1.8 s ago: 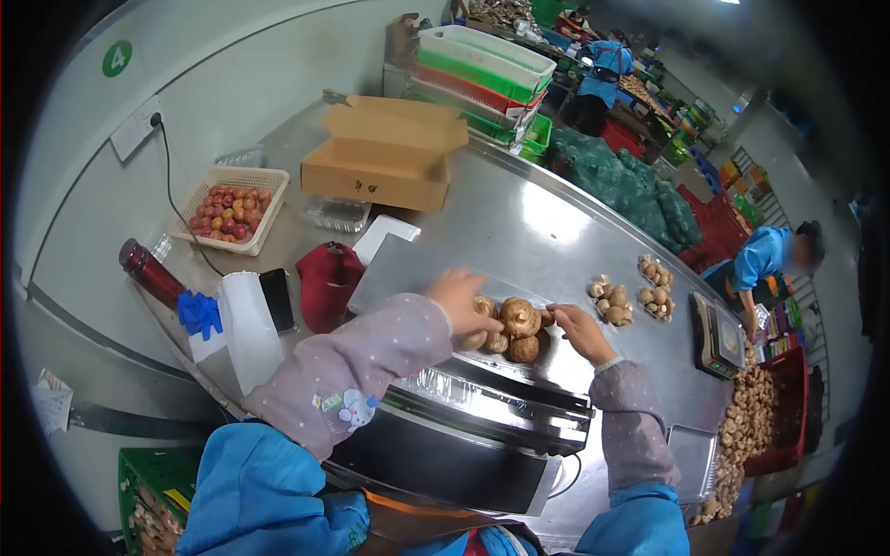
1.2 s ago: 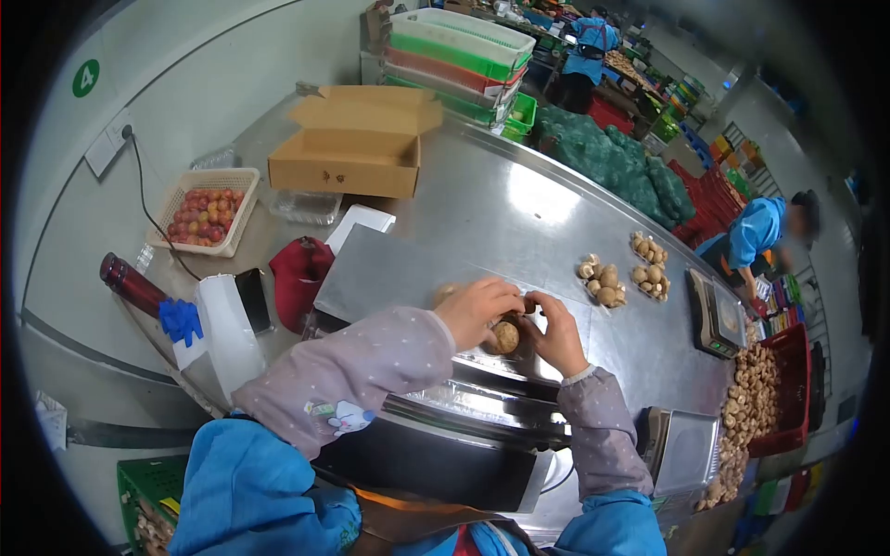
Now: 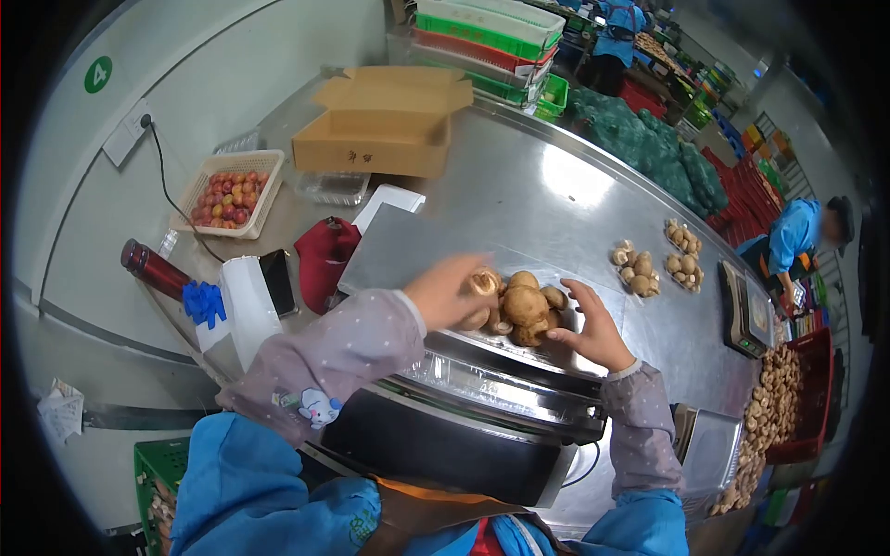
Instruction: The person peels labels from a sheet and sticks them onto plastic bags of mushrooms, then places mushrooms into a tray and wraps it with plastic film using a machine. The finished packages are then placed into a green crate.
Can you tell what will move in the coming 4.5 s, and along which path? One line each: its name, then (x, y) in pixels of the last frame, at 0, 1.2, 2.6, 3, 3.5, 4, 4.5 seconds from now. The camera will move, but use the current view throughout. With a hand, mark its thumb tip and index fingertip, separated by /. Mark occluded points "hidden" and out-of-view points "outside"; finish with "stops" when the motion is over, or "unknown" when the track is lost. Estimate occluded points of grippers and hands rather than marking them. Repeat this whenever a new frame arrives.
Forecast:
left hand: (489, 305)/(487, 250) (470, 301)/(488, 287) (462, 308)/(477, 295) (466, 301)/(482, 261) (474, 338)/(516, 276) (450, 319)/(474, 284) (399, 358)/(423, 350)
right hand: (546, 338)/(564, 282) (529, 330)/(536, 291) (528, 323)/(537, 284) (529, 325)/(537, 284) (531, 332)/(543, 292) (580, 358)/(585, 332) (582, 412)/(585, 416)

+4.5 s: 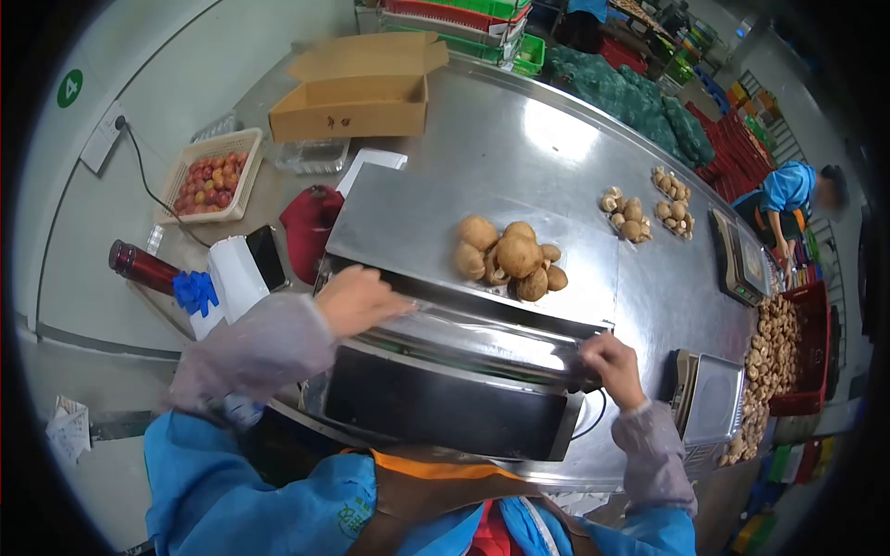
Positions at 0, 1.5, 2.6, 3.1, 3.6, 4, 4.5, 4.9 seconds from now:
clear tray of brown mushrooms: (509, 260) (473, 418) outside outside outside outside stops
clear plastic wrapping film: (480, 335) (469, 406) hidden hidden hidden hidden hidden hidden
left hand: (394, 313)/(417, 303) (411, 380)/(402, 387) (451, 543)/(480, 533) outside outside outside outside outside
right hand: (585, 356)/(589, 360) (540, 401)/(536, 406) outside outside outside stops

